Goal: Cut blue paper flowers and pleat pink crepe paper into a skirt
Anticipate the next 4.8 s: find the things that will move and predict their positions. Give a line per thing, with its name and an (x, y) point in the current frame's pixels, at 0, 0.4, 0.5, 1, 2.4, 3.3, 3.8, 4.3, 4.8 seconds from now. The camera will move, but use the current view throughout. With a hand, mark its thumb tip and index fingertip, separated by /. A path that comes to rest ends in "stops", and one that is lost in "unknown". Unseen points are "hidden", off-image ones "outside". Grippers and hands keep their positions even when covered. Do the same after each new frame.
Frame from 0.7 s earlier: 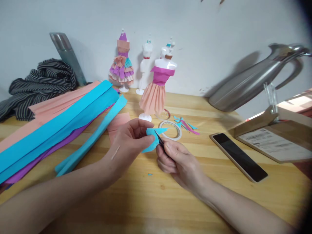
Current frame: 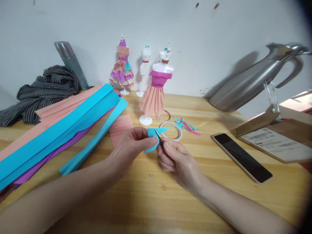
blue paper flower: (153, 137) (151, 139) (151, 139) (150, 140) (151, 143) (151, 144) (151, 145) (151, 145) (149, 142)
blue-handled thread snips: (160, 140) (158, 142) (158, 142) (158, 142) (159, 143) (158, 143) (158, 144) (159, 144) (171, 131)
left hand: (161, 138)/(157, 142) (157, 138)/(152, 143) (158, 138)/(152, 142) (156, 135)/(149, 140) (155, 141)/(149, 143) (155, 144)/(151, 146) (155, 145)/(147, 147) (155, 146)/(151, 147) (155, 142)/(148, 142)
right hand: (163, 141)/(162, 154) (161, 143)/(161, 156) (160, 143)/(161, 156) (161, 143)/(161, 156) (161, 143)/(160, 156) (162, 144)/(160, 156) (161, 144)/(164, 157) (161, 143)/(161, 158) (167, 139)/(161, 140)

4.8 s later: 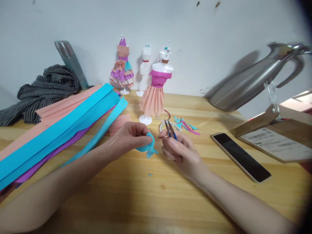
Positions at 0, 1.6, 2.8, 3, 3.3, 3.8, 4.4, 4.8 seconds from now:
blue paper flower: (148, 142) (155, 138) (178, 123) (182, 121) (178, 119) (174, 120) (173, 119) (167, 116)
blue-handled thread snips: (171, 131) (179, 128) (221, 122) (230, 120) (226, 120) (201, 121) (205, 119) (198, 118)
left hand: (154, 141)/(147, 141) (150, 124)/(153, 133) (211, 133)/(186, 145) (216, 130)/(188, 142) (204, 123)/(181, 139) (185, 127)/(176, 138) (184, 129)/(179, 135) (176, 123)/(172, 127)
right hand: (166, 138)/(160, 140) (164, 133)/(168, 137) (195, 122)/(196, 132) (202, 119)/(198, 130) (200, 120)/(197, 130) (184, 125)/(180, 125) (184, 122)/(185, 130) (195, 117)/(182, 126)

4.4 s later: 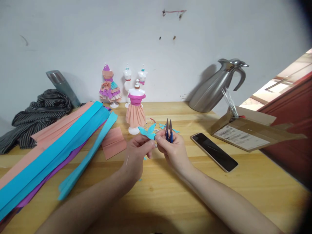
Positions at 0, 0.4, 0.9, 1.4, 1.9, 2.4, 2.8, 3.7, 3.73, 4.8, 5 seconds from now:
blue paper flower: (148, 133) (143, 131) (138, 125) (138, 126) (141, 128) stops
blue-handled thread snips: (169, 131) (164, 131) (153, 140) (153, 141) (154, 143) (153, 142) stops
left hand: (155, 140)/(153, 145) (150, 136)/(148, 140) (145, 129)/(143, 133) (145, 129)/(143, 133) (147, 130)/(146, 135) stops
right hand: (155, 135)/(158, 140) (160, 132)/(155, 138) (155, 135)/(151, 148) (154, 136)/(151, 147) (153, 136)/(150, 148) (153, 138)/(150, 148) (152, 137)/(151, 149) (153, 138)/(152, 150) stops

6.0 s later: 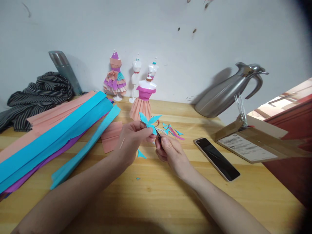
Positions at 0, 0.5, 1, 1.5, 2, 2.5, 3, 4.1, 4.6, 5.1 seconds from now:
blue paper flower: (149, 124) (149, 123) (151, 125) (151, 125) (151, 125) (152, 126) (151, 127) (150, 125) (159, 137) (164, 137)
blue-handled thread snips: (159, 138) (159, 137) (160, 137) (160, 138) (160, 137) (161, 136) (160, 136) (169, 132) (175, 131) (175, 126)
left hand: (156, 129)/(154, 133) (156, 130)/(154, 133) (157, 132)/(155, 134) (157, 131)/(154, 134) (157, 132)/(154, 135) (157, 133)/(154, 136) (155, 133)/(151, 137) (154, 133)/(151, 135) (159, 144)/(158, 145) (159, 127)/(158, 134)
right hand: (161, 136)/(160, 150) (161, 136)/(160, 150) (161, 135)/(160, 150) (162, 136)/(161, 150) (161, 136)/(161, 150) (162, 136)/(162, 152) (162, 137)/(163, 152) (164, 135)/(168, 143) (158, 138)/(162, 139) (167, 137)/(170, 141)

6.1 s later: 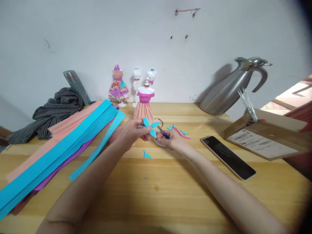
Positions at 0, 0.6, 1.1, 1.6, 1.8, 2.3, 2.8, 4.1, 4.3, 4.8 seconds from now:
blue paper flower: (150, 127) (150, 129) (158, 144) (157, 141) (158, 137) (155, 142) (153, 148) (148, 144) (148, 145) (149, 148)
blue-handled thread snips: (164, 133) (166, 137) (170, 131) (166, 131) (168, 128) (167, 135) (164, 141) (161, 142) (161, 142) (190, 128)
blue paper offcut: (147, 155) (158, 142) hidden hidden hidden hidden hidden hidden hidden hidden
left hand: (154, 128)/(151, 131) (154, 131)/(150, 133) (161, 148)/(157, 146) (158, 147)/(154, 147) (155, 129)/(151, 141) (160, 144)/(154, 145) (156, 145)/(153, 152) (149, 145)/(148, 151) (148, 146)/(148, 151) (149, 147)/(150, 155)
right hand: (155, 140)/(158, 141) (164, 144)/(164, 146) (164, 136)/(168, 141) (156, 140)/(165, 141) (158, 134)/(166, 138) (157, 141)/(165, 145) (154, 148)/(159, 150) (156, 142)/(158, 148) (157, 144)/(160, 148) (184, 134)/(186, 135)

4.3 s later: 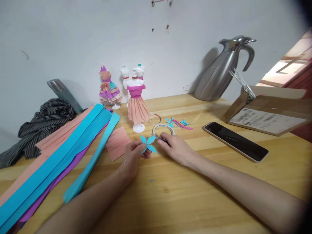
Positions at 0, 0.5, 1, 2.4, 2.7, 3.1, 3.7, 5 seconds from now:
blue paper flower: (148, 144) (150, 147) (150, 147) (153, 150) (154, 150) (153, 151) (153, 149) (156, 151)
blue-handled thread snips: (161, 138) (189, 118) (187, 119) (163, 145) (163, 143) (163, 143) (163, 141) (164, 139)
left hand: (148, 144)/(149, 150) (149, 145)/(151, 155) (146, 141)/(151, 153) (153, 144)/(154, 156) (155, 152)/(153, 155) (157, 150)/(153, 156) (157, 153)/(153, 155) (159, 149)/(155, 156)
right hand: (157, 141)/(162, 144) (185, 126)/(187, 126) (179, 124)/(184, 126) (154, 155)/(162, 155) (153, 152)/(160, 152) (153, 149)/(160, 151) (155, 148)/(164, 151) (156, 148)/(165, 149)

